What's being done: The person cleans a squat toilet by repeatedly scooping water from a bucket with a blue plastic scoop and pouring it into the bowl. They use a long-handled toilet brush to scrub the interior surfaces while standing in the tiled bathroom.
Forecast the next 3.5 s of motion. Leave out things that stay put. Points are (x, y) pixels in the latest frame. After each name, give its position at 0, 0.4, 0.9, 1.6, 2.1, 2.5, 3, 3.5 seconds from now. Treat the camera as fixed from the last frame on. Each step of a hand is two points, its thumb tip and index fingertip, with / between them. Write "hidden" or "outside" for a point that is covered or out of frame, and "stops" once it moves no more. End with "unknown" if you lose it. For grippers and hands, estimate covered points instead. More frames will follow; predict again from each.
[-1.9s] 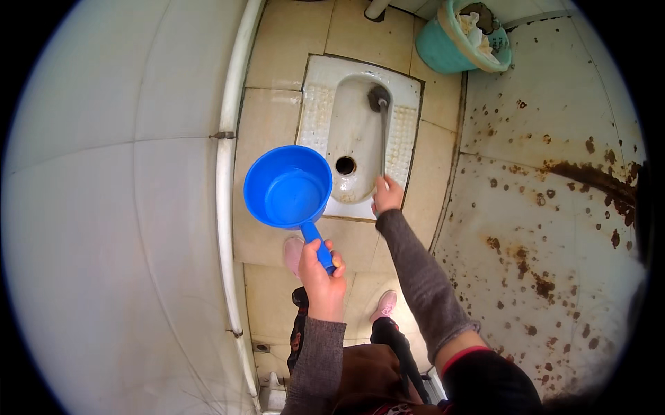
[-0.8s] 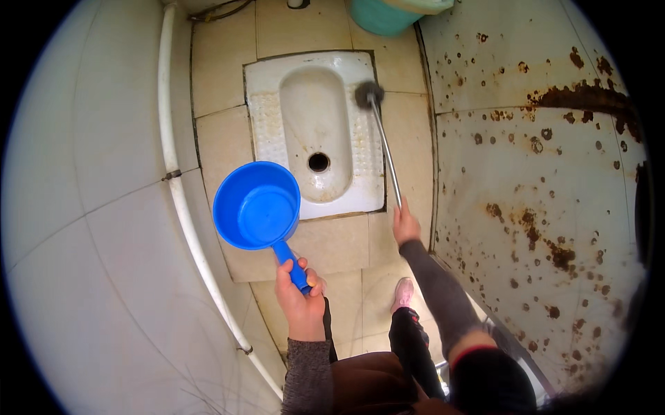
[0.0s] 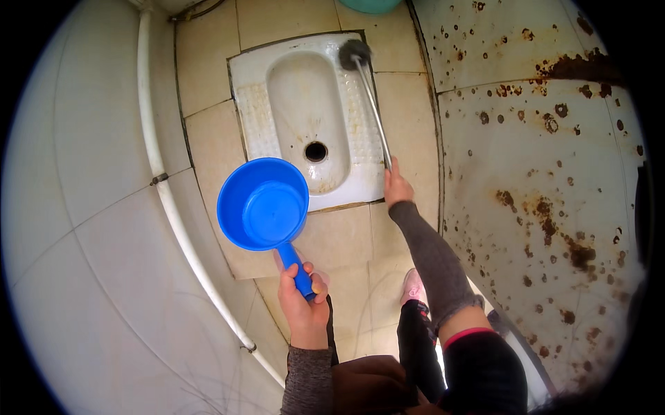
blue plastic scoop: (266, 210) (266, 212) (268, 209) (266, 210) (262, 218) (256, 219) (249, 214) (243, 219)
long-handled toilet brush: (375, 111) (372, 113) (384, 124) (382, 111) (374, 110) (387, 132) (389, 119) (290, 115)
left hand: (291, 268)/(298, 269) (290, 268)/(298, 269) (293, 266)/(299, 266) (291, 270)/(298, 268) (288, 270)/(295, 269) (283, 271)/(290, 269) (278, 269)/(283, 266) (273, 269)/(283, 269)
right hand: (385, 177)/(392, 164) (398, 182)/(402, 167) (403, 187)/(409, 171) (396, 175)/(403, 161) (393, 175)/(401, 160) (405, 191)/(413, 174) (401, 176)/(410, 162) (328, 161)/(336, 154)

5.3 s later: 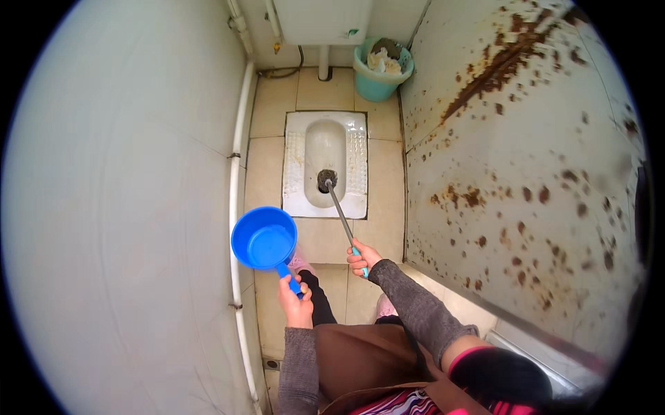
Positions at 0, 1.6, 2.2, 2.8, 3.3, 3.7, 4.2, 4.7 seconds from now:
blue plastic scoop: (266, 242) (482, 357) outside outside outside outside (493, 392) (500, 290)
long-handled toilet brush: (343, 220) (449, 385) (448, 389) (423, 384) (422, 393) (425, 397) (448, 388) (489, 309)
left hand: (287, 277)/(292, 278) (465, 368)/(461, 370) outside outside outside outside (476, 403)/(476, 396) (488, 308)/(485, 308)
right hand: (354, 239)/(351, 253) (432, 396)/(419, 400) (426, 401)/(415, 402) (403, 400)/(401, 393) (401, 410)/(392, 407) outside/(397, 413) (438, 400)/(432, 404) (481, 328)/(477, 333)

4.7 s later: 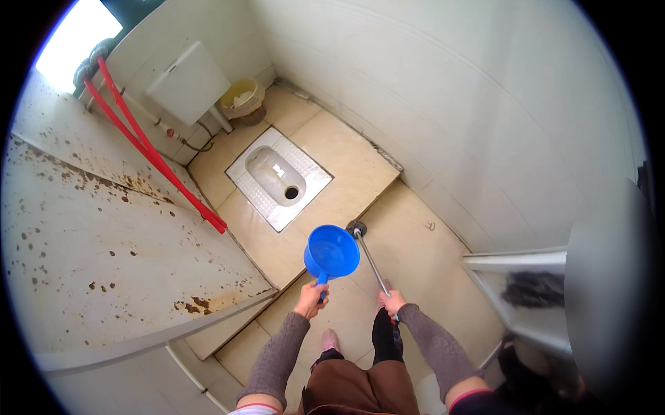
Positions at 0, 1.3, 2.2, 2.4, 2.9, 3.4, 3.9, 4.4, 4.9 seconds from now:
blue plastic scoop: (331, 255) (266, 236) (246, 230) (251, 236) (244, 212) (279, 247) (312, 358) outside (462, 414)
long-handled toilet brush: (374, 268) (365, 228) (346, 224) (353, 227) (372, 240) (375, 229) (383, 238) (358, 272) (331, 302)
left hand: (327, 287)/(327, 287) (271, 251)/(271, 253) (260, 225)/(259, 226) (264, 235)/(264, 236) (266, 211)/(262, 217) (287, 257)/(287, 258) (333, 374)/(337, 374) outside (465, 405)/(466, 403)
right hand: (381, 293)/(384, 301) (390, 251)/(398, 252) (366, 253)/(374, 256) (373, 257)/(380, 260) (388, 272)/(395, 276) (398, 260)/(404, 265) (403, 254)/(413, 259) (375, 269)/(390, 271) (339, 293)/(354, 292)

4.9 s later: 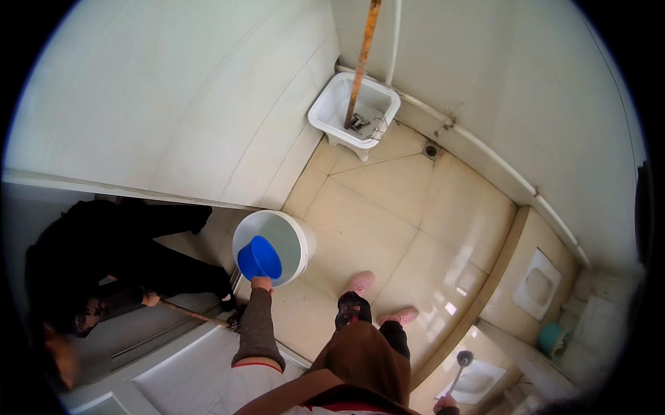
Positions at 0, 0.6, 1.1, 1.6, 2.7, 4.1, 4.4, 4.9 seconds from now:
blue plastic scoop: (260, 259) (278, 238) (272, 234) (258, 245) (466, 367) (508, 397) (500, 385) (520, 382)
long-handled toilet brush: (455, 380) (454, 348) (459, 323) (457, 319) (445, 388) (459, 409) (442, 411) (438, 414)
left hand: (267, 279)/(267, 281) (285, 254)/(285, 257) (280, 256)/(283, 253) (269, 292)/(271, 283) (453, 365)/(452, 362) (505, 393)/(504, 392) (499, 382)/(498, 381) (515, 382)/(515, 381)
right hand: (451, 389)/(443, 397) (451, 369)/(448, 377) (456, 346)/(453, 355) (449, 343)/(444, 351) (428, 395)/(420, 392) (447, 412)/(443, 412) outside outside

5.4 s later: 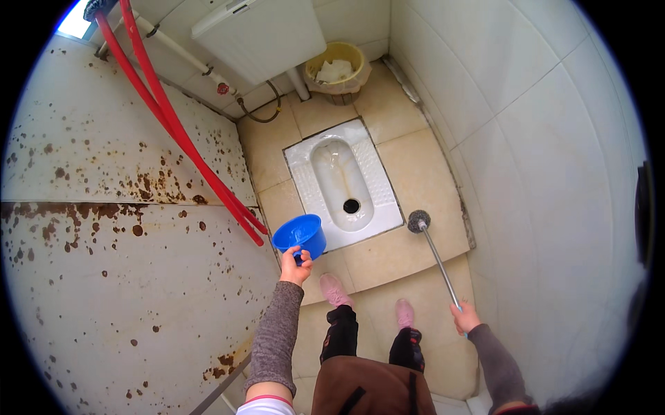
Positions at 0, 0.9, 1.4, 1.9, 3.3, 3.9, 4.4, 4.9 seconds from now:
blue plastic scoop: (299, 239) (317, 234) (341, 195) (376, 28) outside outside outside outside
long-handled toilet brush: (441, 266) (451, 288) (468, 317) (468, 303) (406, 357) (337, 394) (335, 386) (333, 380)
left hand: (298, 247)/(300, 249) (318, 255)/(324, 255) (355, 220)/(355, 220) (371, 129)/(344, 93) outside outside outside outside
right hand: (452, 307)/(456, 314) (462, 329)/(464, 336) (468, 352)/(469, 359) (469, 343)/(471, 349) (432, 365)/(447, 364) (354, 409)/(359, 409) (347, 401)/(353, 402) (350, 388)/(357, 386)

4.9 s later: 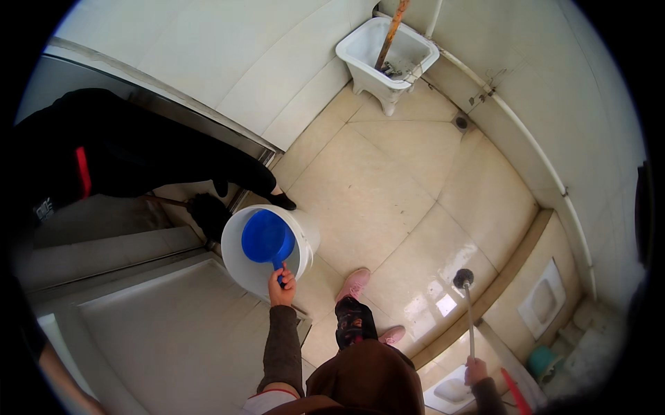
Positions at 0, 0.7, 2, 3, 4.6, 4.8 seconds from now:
blue plastic scoop: (268, 240) (307, 310) (525, 341) (509, 393) (498, 372) (493, 374)
long-handled toilet brush: (471, 321) (485, 361) (473, 409) outside outside outside
left hand: (281, 270)/(284, 265) (314, 360)/(319, 346) (505, 355)/(504, 351) (504, 392)/(505, 390) (487, 377)/(484, 375) (484, 379)/(482, 376)
right hand: (469, 357)/(468, 366) (470, 392)/(465, 400) outside outside outside outside

